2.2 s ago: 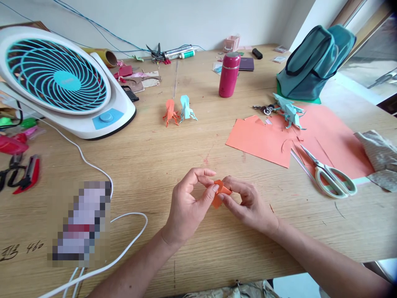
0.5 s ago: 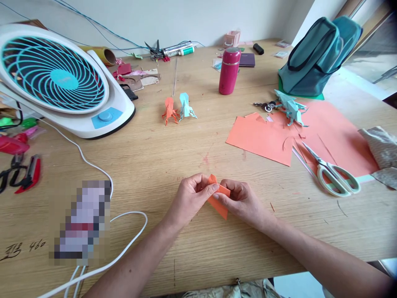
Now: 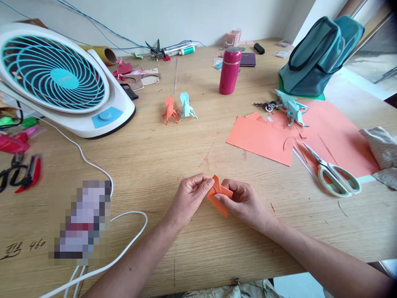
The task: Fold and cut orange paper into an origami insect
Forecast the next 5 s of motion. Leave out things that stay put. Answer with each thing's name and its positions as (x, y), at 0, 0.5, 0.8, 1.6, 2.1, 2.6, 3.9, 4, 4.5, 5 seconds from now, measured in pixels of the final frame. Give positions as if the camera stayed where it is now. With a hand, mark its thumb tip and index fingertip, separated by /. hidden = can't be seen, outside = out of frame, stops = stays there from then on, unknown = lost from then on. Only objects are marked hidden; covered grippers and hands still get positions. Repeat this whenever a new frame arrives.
folded orange origami paper: (218, 195) (219, 197) (219, 190) (216, 191) (217, 196) (220, 191) (222, 196) (222, 196) (223, 200) (225, 206)
left hand: (216, 178)/(212, 195) (220, 183)/(216, 191) (219, 183)/(215, 189) (217, 183)/(213, 185) (222, 188)/(216, 184) (214, 197)/(222, 202) (217, 198)/(225, 198) (218, 198)/(225, 198) (223, 201)/(224, 202) (228, 207)/(226, 206)
right hand: (214, 195)/(227, 202) (212, 199)/(224, 203) (220, 188)/(221, 194) (217, 192)/(213, 190) (222, 186)/(221, 186) (226, 196)/(228, 192) (226, 205)/(226, 206) (226, 206)/(227, 206) (226, 211)/(230, 206) (229, 214)/(231, 208)

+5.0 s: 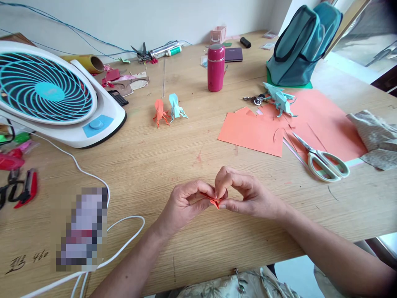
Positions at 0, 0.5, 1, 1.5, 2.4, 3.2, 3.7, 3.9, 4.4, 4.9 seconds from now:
folded orange origami paper: (214, 201) (216, 203) (212, 194) (212, 193) (211, 188) (212, 189) stops
left hand: (218, 202)/(216, 201) (218, 204)/(216, 202) (220, 194)/(218, 197) (219, 192)/(218, 196) (206, 189)/(215, 189) (207, 190)/(217, 191) stops
right hand: (218, 209)/(220, 203) (219, 211)/(222, 211) (218, 196)/(219, 197) (219, 194)/(221, 194) (217, 190)/(215, 189) (217, 190)/(214, 190) (216, 191)/(214, 192) (216, 191)/(214, 192) (217, 191)/(212, 191) (217, 192)/(216, 193)

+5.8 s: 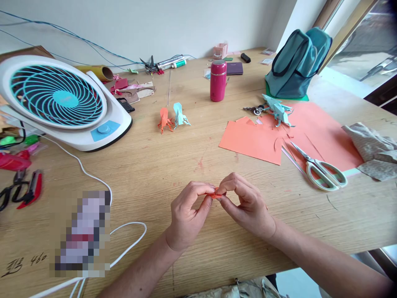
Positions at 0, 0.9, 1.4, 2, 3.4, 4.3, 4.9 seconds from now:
left hand: (210, 195)/(216, 195) (223, 198)/(219, 196) (222, 200)/(221, 199) (223, 199)/(218, 201) (219, 190)/(216, 192) (208, 186)/(206, 193) (208, 186)/(205, 195)
right hand: (219, 195)/(218, 198) (219, 196)/(220, 194) (220, 200)/(223, 196) (217, 198)/(222, 197) (215, 187)/(221, 191) (211, 193)/(214, 196) (210, 193)/(214, 204)

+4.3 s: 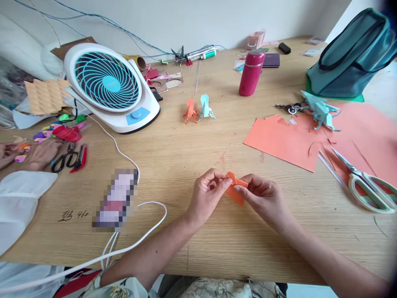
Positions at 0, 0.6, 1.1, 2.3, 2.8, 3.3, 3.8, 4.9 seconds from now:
folded orange origami paper: (235, 189) (235, 191) (236, 195) (237, 187) (234, 200) (238, 195) (235, 193) (237, 201)
left hand: (232, 180)/(228, 186) (232, 180)/(227, 188) (232, 180)/(231, 186) (238, 181)/(234, 183) (240, 184)/(240, 193) (244, 190)/(235, 184) (232, 180)/(231, 182) (234, 182)/(235, 185)
right hand: (234, 187)/(235, 191) (234, 187)/(235, 199) (235, 187)/(238, 202) (235, 185)/(234, 192) (236, 190)/(238, 193) (239, 182)/(241, 189) (235, 185)/(236, 186) (240, 181)/(241, 185)

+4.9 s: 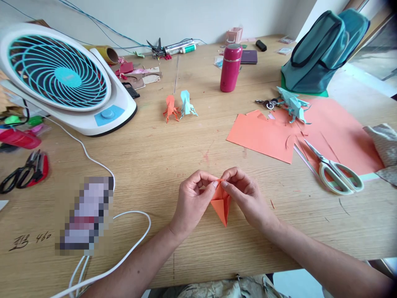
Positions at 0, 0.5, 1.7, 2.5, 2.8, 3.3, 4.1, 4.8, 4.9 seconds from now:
right hand: (222, 180)/(224, 184) (223, 180)/(225, 184) (222, 181)/(224, 184) (221, 181)/(223, 183) (221, 182)/(222, 183) (224, 180)/(225, 184) (213, 191)/(218, 191) (217, 186)/(221, 190) (217, 185)/(221, 191)

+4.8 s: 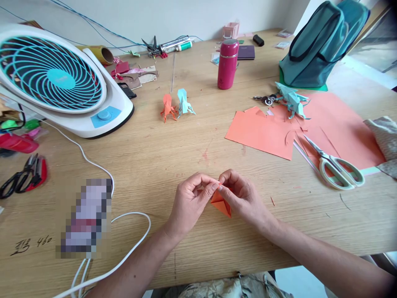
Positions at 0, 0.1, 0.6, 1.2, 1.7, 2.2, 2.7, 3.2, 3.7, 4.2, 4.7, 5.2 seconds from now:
folded orange origami paper: (221, 201) (221, 201) (219, 198) (219, 198) (219, 199) (218, 199) (220, 193) (215, 182) (214, 179) (218, 172) (215, 174) (216, 179)
left hand: (219, 183)/(219, 190) (219, 183)/(220, 189) (214, 180)/(214, 187) (212, 182)/(211, 189) (210, 182)/(210, 190) (212, 182)/(212, 190) (212, 179)/(214, 185) (206, 188)/(212, 192) (204, 187)/(212, 192) (208, 180)/(208, 171) (213, 179)/(209, 186) (217, 185)/(213, 189)
right hand: (216, 185)/(220, 189) (216, 185)/(220, 190) (214, 187)/(215, 191) (214, 189)/(214, 191) (213, 189)/(214, 192) (213, 191)/(215, 194) (218, 183)/(222, 188) (226, 186)/(222, 166) (224, 180)/(219, 191) (223, 175)/(225, 183) (220, 179)/(224, 186) (216, 189)/(222, 189)

